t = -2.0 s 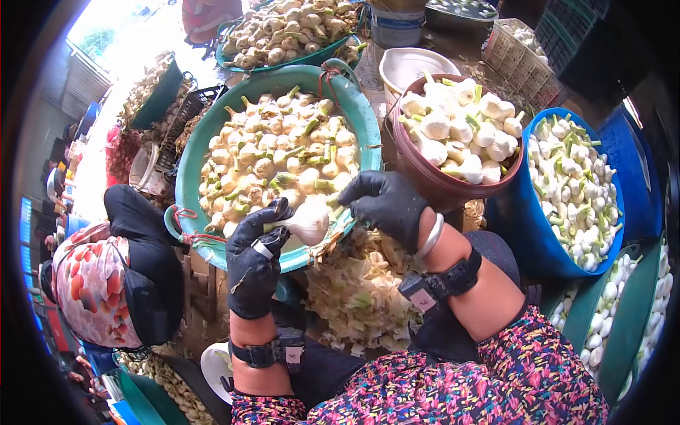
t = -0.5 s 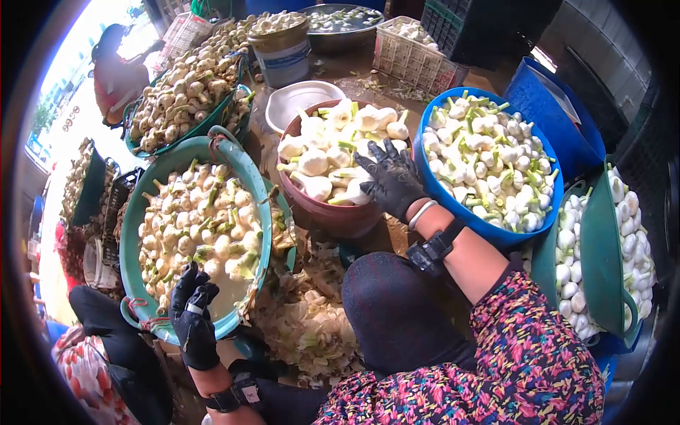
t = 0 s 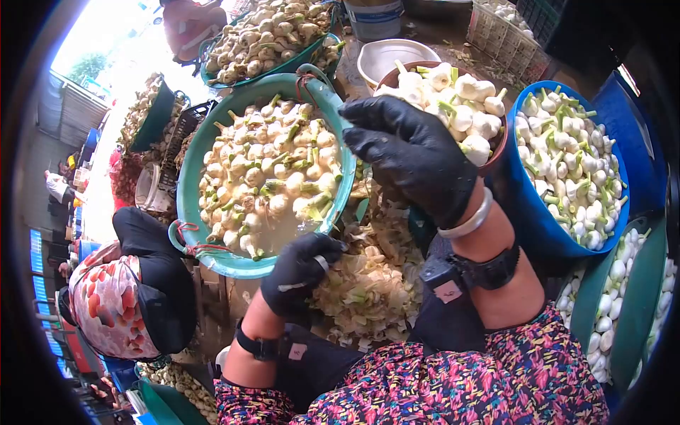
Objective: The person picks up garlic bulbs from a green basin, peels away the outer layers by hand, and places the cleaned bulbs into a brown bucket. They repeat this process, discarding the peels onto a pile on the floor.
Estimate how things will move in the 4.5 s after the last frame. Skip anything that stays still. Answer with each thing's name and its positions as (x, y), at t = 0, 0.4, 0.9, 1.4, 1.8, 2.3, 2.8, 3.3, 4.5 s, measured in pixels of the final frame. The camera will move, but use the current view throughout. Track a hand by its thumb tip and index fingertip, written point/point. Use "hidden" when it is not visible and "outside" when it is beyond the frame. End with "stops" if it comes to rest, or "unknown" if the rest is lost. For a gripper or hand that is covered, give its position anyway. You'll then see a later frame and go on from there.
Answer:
garlic bulb with green stem: hidden (303, 184) (289, 212) (295, 210) (299, 210) (299, 201) (299, 210) (309, 218) (283, 216)
left hand: (338, 263)/(342, 245) (311, 209)/(319, 189) (275, 227)/(274, 206) (271, 224)/(270, 199) (262, 214)/(272, 209) (267, 218)/(273, 212) (270, 221)/(274, 215) (279, 227)/(282, 214) (260, 232)/(257, 210)
right hand: (349, 137)/(345, 125) (336, 160)/(338, 154) (293, 235)/(287, 190) (297, 227)/(280, 197) (298, 224)/(287, 189) (294, 212)/(293, 180) (292, 217)/(289, 191) (299, 222)/(301, 197) (306, 210)/(302, 211)

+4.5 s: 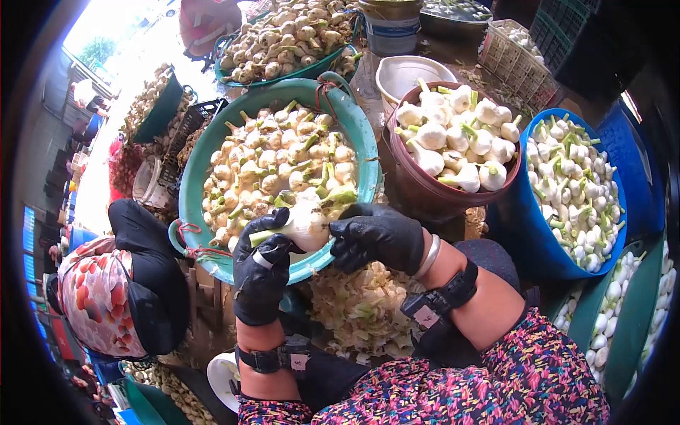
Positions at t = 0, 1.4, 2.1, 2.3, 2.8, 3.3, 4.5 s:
garlic bulb with green stem: (306, 227) (293, 215) (456, 92) (439, 95) (457, 100) stops
round white garlic bulb: hidden hidden hidden hidden (318, 200) (319, 209) (339, 227)
left hand: (282, 243)/(280, 219) (261, 220)/(283, 204) (285, 225)/(282, 199) (299, 215)/(296, 198) (325, 192)/(321, 180) (297, 218)/(300, 212) (302, 238)/(307, 215)
right hand: (337, 224)/(327, 223) (349, 317)/(355, 303) (442, 97)/(456, 77) (430, 95)/(435, 83) (353, 184)/(354, 174) (320, 228)/(318, 190) (335, 212)/(318, 219)

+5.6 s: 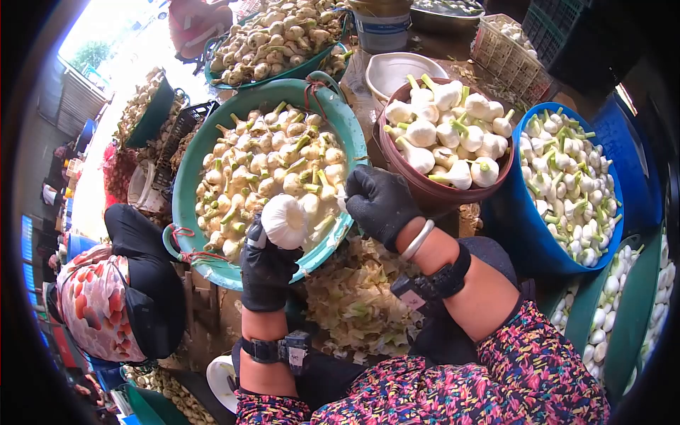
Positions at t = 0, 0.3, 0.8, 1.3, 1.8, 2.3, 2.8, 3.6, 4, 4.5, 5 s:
round white garlic bulb: (285, 220) (318, 220) (513, 114) (506, 150) stops
large garlic bulb with long green stem: hidden hidden hidden hidden (298, 199) (309, 217) (304, 223) (317, 230) (314, 212) (314, 218) (285, 223)
left hand: (264, 223)/(280, 209) (298, 229)/(295, 209) (296, 228)/(294, 199) (290, 222)/(290, 197) (298, 212)/(302, 191) (266, 226)/(272, 217) (278, 229)/(280, 217) (292, 241)/(293, 219) (290, 232)/(291, 217) (270, 238)/(280, 219) (254, 232)/(259, 215)
right hand: (342, 217)/(345, 211) (323, 248)/(312, 192) (493, 125)/(511, 104) (505, 155)/(511, 139) (489, 113)/(480, 96) (309, 235)/(303, 189) (305, 246)/(298, 201) (327, 195)/(299, 212) (312, 233)/(312, 193) (315, 243)/(308, 202) (329, 222)/(314, 206)

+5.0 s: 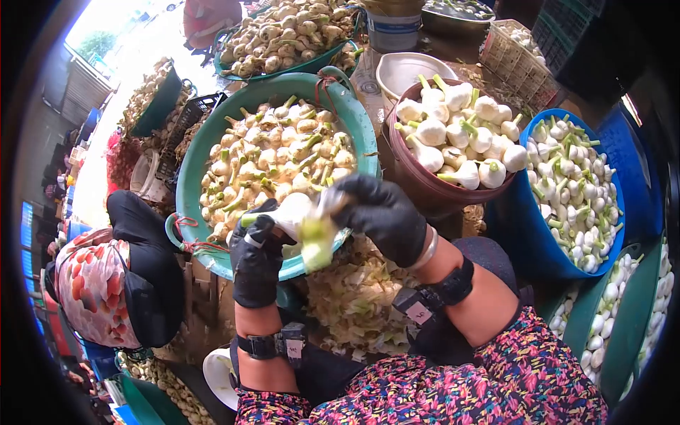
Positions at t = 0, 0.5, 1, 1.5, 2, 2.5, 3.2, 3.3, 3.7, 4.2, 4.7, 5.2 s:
large garlic bulb with long green stem: (294, 214) (335, 209) (492, 115) stops
garlic bulb with slim green stem: hidden hidden hidden (315, 178) (316, 201) (319, 204) (328, 219) (312, 205) (335, 224) (331, 201) (347, 194) (332, 237)
left hand: (263, 221)/(268, 204) (302, 221)/(292, 191) (284, 217)/(284, 192) (312, 197)/(328, 178) (297, 214)/(296, 196) (291, 213)/(295, 205) (311, 229)/(308, 215) (305, 228)/(300, 219) (304, 232)/(311, 222) (319, 224)/(321, 212) (296, 220)/(285, 190) (306, 244)/(305, 222)
right hand: (342, 212)/(328, 196) (336, 235)/(329, 180) (486, 130)/(498, 100) (382, 148)/(380, 134) (318, 221)/(319, 192) (317, 228)/(319, 187) (329, 195)/(328, 176) (317, 223)/(319, 179) (343, 191)/(327, 221) (323, 225)/(333, 185) (350, 198)/(335, 187) (331, 227)/(322, 204)

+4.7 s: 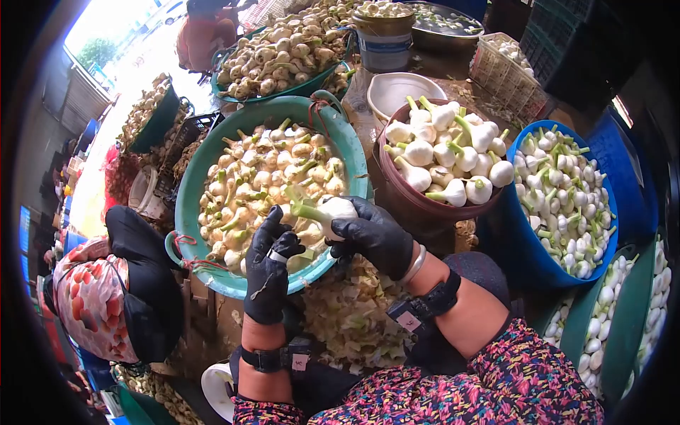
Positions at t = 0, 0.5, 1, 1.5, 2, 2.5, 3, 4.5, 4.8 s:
garlic bulb with slim green stem: (337, 217) (325, 257) (296, 232) (436, 162) (436, 171) (436, 180) stops
left hand: (291, 241)/(280, 212) (301, 263)/(300, 243) (278, 242)/(281, 229) (289, 233)/(291, 212) (295, 235)/(298, 218) (294, 239)/(302, 226) (288, 242)/(292, 225) (303, 252)/(300, 222) (297, 245)/(300, 233)
right hand: (340, 220)/(327, 210) (324, 247)/(314, 226) (325, 276)/(319, 240) (423, 181)/(420, 160) (356, 189)/(354, 167) (315, 254)/(306, 218) (307, 246)/(303, 225) (325, 224)/(313, 227) (318, 240)/(318, 226)

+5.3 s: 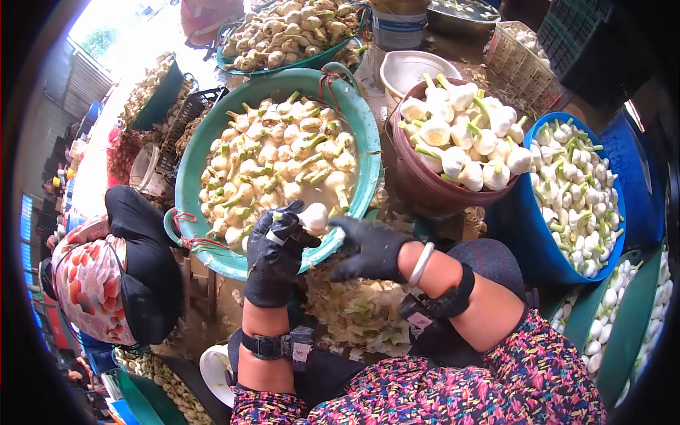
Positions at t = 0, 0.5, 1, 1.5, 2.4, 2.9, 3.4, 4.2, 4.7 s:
small garlic bulb with pale stem: (313, 218) (336, 215) (336, 224) (335, 220) (322, 223) (310, 227) (322, 224) (346, 245) (406, 188)
left hand: (293, 226)/(296, 214) (310, 223)/(314, 205) (318, 237)/(316, 215) (311, 236)/(320, 225) (320, 236)/(323, 212) (301, 232)/(304, 191) (321, 235)/(318, 201) (341, 251)/(337, 215) (322, 184)/(324, 163)
right hand: (335, 273)/(328, 226) (329, 233)/(323, 209) (334, 220)/(331, 217) (329, 228)/(330, 215) (343, 230)/(328, 201) (344, 231)/(346, 229) (339, 229)/(338, 215) (344, 250)/(330, 223) (399, 161)/(392, 156)

